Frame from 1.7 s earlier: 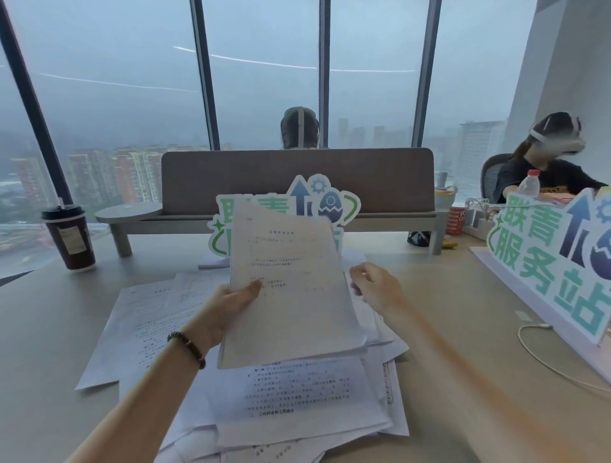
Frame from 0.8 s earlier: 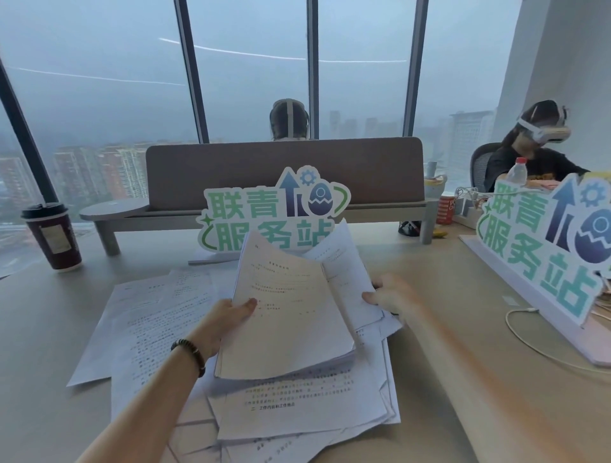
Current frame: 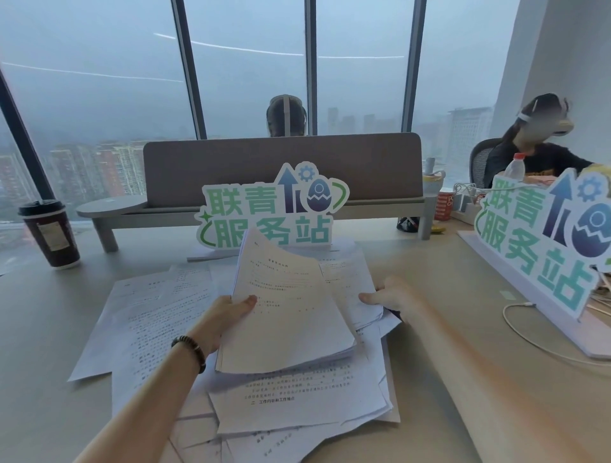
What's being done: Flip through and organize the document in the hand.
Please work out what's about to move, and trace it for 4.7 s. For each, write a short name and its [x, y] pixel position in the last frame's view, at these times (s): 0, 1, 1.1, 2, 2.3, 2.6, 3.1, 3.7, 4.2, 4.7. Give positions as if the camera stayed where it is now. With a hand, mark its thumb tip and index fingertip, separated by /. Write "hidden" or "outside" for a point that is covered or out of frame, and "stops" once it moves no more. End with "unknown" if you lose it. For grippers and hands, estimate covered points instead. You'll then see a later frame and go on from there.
thick stack of printed papers: [282, 308] [285, 309] [285, 308] [285, 310] [283, 310] [257, 302] [239, 276] [286, 276] [285, 188] [289, 217]
bunch of loose printed sheets: [349, 288] [341, 277] [342, 278] [345, 239] [324, 212] [321, 216] [308, 278] hidden hidden hidden
left hand: [258, 297]/[257, 308] [258, 298]/[259, 308] [258, 298]/[259, 308] [257, 297]/[257, 306] [257, 295]/[254, 305] [253, 292]/[256, 301] [252, 273]/[256, 280] [261, 283]/[264, 277] [248, 213]/[252, 205] [256, 233]/[261, 227]
right hand: [357, 297]/[368, 305] [371, 287]/[377, 281] [371, 286]/[377, 282] [345, 201]/[358, 198] [332, 173]/[336, 164] [342, 145]/[342, 140] [348, 241]/[352, 242] [325, 271]/[325, 258] [326, 191]/[326, 171] [324, 218]/[326, 197]

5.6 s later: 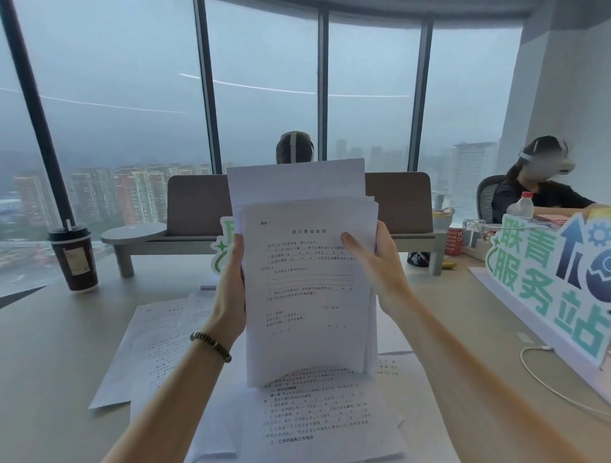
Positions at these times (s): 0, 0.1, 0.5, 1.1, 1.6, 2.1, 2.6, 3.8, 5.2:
thick stack of printed papers: [308, 284] [309, 285] [309, 287] [310, 285] [308, 284] [292, 310] [286, 343] [296, 335] [292, 323]
bunch of loose printed form sheets: [320, 415] [320, 415] [320, 415] [320, 415] [320, 415] [320, 415] [320, 415] [387, 402] [397, 372]
left hand: [236, 233]/[269, 232] [237, 232]/[270, 230] [288, 290]/[284, 274] [290, 299]/[287, 294] [285, 296]/[287, 294] [264, 303]/[269, 310] [263, 332]/[260, 344] [272, 325]/[274, 333] [267, 324]/[271, 327]
right hand: [342, 235]/[353, 222] [343, 234]/[355, 222] [340, 271]/[355, 262] [344, 283]/[358, 287] [346, 290]/[350, 287] [354, 288]/[352, 304] [385, 326]/[396, 318] [361, 357]/[374, 318] [378, 336]/[387, 321]

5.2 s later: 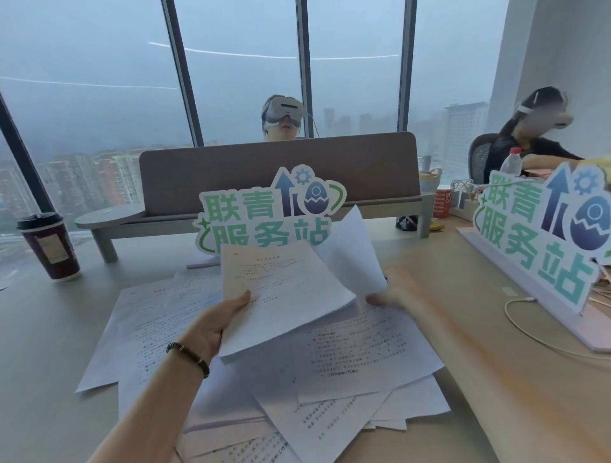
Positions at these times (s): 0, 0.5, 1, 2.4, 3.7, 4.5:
thick stack of printed papers: [279, 294] [287, 313] [283, 309] [302, 270] [304, 246] [309, 249]
bunch of loose printed form sheets: [363, 329] [367, 291] [336, 225] hidden hidden hidden
left hand: [253, 297]/[258, 299] [260, 305]/[265, 310] [260, 301]/[264, 305] [269, 286]/[276, 274] [260, 259]/[270, 244] [261, 249]/[275, 243]
right hand: [366, 300]/[374, 285] [363, 254]/[374, 259] [335, 175]/[355, 189] [336, 254]/[332, 247] [369, 166]/[362, 161] [353, 187]/[350, 191]

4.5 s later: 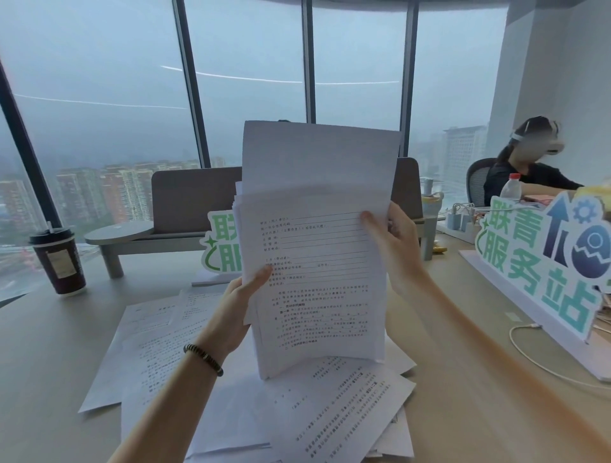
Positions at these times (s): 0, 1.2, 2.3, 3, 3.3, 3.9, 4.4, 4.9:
thick stack of printed papers: [317, 272] [315, 272] [308, 274] [308, 276] [309, 274] [302, 271] [294, 297] [280, 339]
bunch of loose white text pages: [339, 403] [339, 403] [339, 403] [339, 403] [339, 403] [339, 403] [339, 403] [358, 386]
left hand: [270, 270]/[283, 265] [279, 260]/[289, 263] [278, 279]/[285, 267] [282, 286]/[288, 274] [281, 277]/[291, 275] [278, 293]/[283, 284] [265, 292]/[271, 295] [252, 331]/[254, 340]
right hand: [360, 213]/[357, 217] [344, 247]/[353, 247] [338, 203]/[327, 177] [338, 206]/[358, 158] [326, 275]/[333, 264] [337, 282]/[338, 268] [341, 268]/[336, 287] [355, 337]/[361, 316]

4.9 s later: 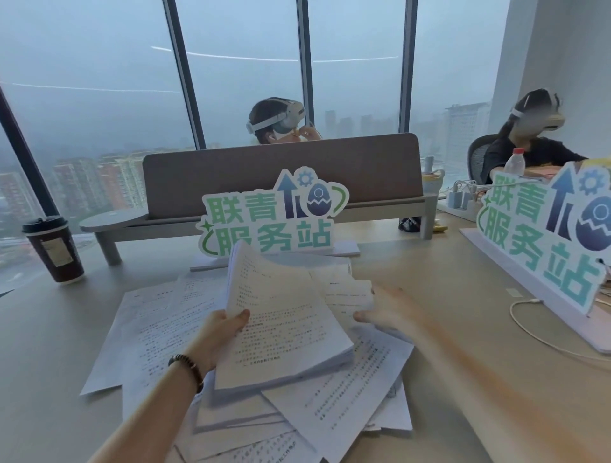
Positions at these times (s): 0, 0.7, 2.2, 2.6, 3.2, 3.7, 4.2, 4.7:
thick stack of printed papers: [279, 320] [284, 301] [291, 320] [291, 315] [261, 307] [305, 302] [302, 294] [302, 263]
bunch of loose white text pages: [355, 363] [365, 320] [347, 257] [321, 208] [325, 300] hidden hidden hidden
left hand: [250, 313]/[253, 322] [254, 296]/[258, 302] [264, 311]/[264, 316] [263, 308]/[265, 313] [264, 286]/[269, 294] [266, 298]/[271, 303] [250, 271]/[275, 283] [267, 280]/[269, 276]
right hand: [354, 316]/[360, 295] [370, 307]/[372, 283] [338, 221]/[338, 221] [346, 174]/[339, 182] [351, 288]/[361, 282] [357, 294]/[358, 294] [342, 298]/[339, 287] [342, 267]/[345, 246]

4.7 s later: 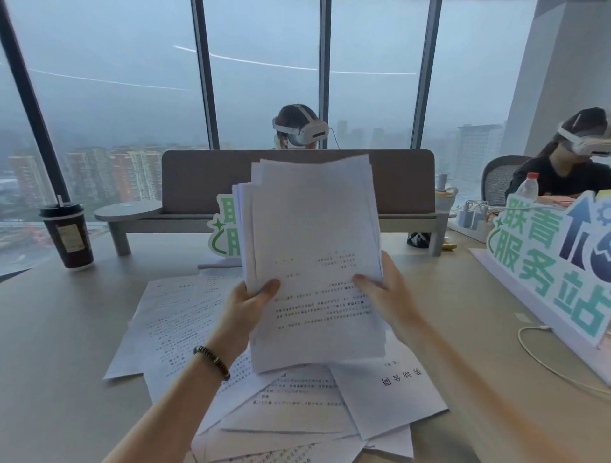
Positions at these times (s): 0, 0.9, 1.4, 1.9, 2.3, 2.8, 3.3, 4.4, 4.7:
thick stack of printed papers: [313, 269] [313, 263] [312, 262] [311, 267] [312, 266] [309, 271] [286, 320] [276, 318] [280, 318]
white contract title sheet: [391, 377] [391, 377] [391, 377] [391, 377] [391, 377] [391, 377] [397, 355] [379, 341] [380, 341]
left hand: [278, 284]/[280, 280] [285, 283]/[290, 283] [286, 278]/[291, 283] [286, 282]/[291, 281] [279, 278]/[289, 277] [275, 276]/[277, 291] [259, 313]/[257, 324] [248, 310]/[247, 321] [253, 311]/[251, 322]
right hand: [353, 276]/[357, 256] [347, 292]/[355, 284] [350, 250]/[387, 211] [347, 188]/[342, 166] [347, 203]/[367, 150] [331, 257]/[335, 253] [374, 337]/[393, 304] [361, 314]/[384, 304] [382, 324]/[394, 297]

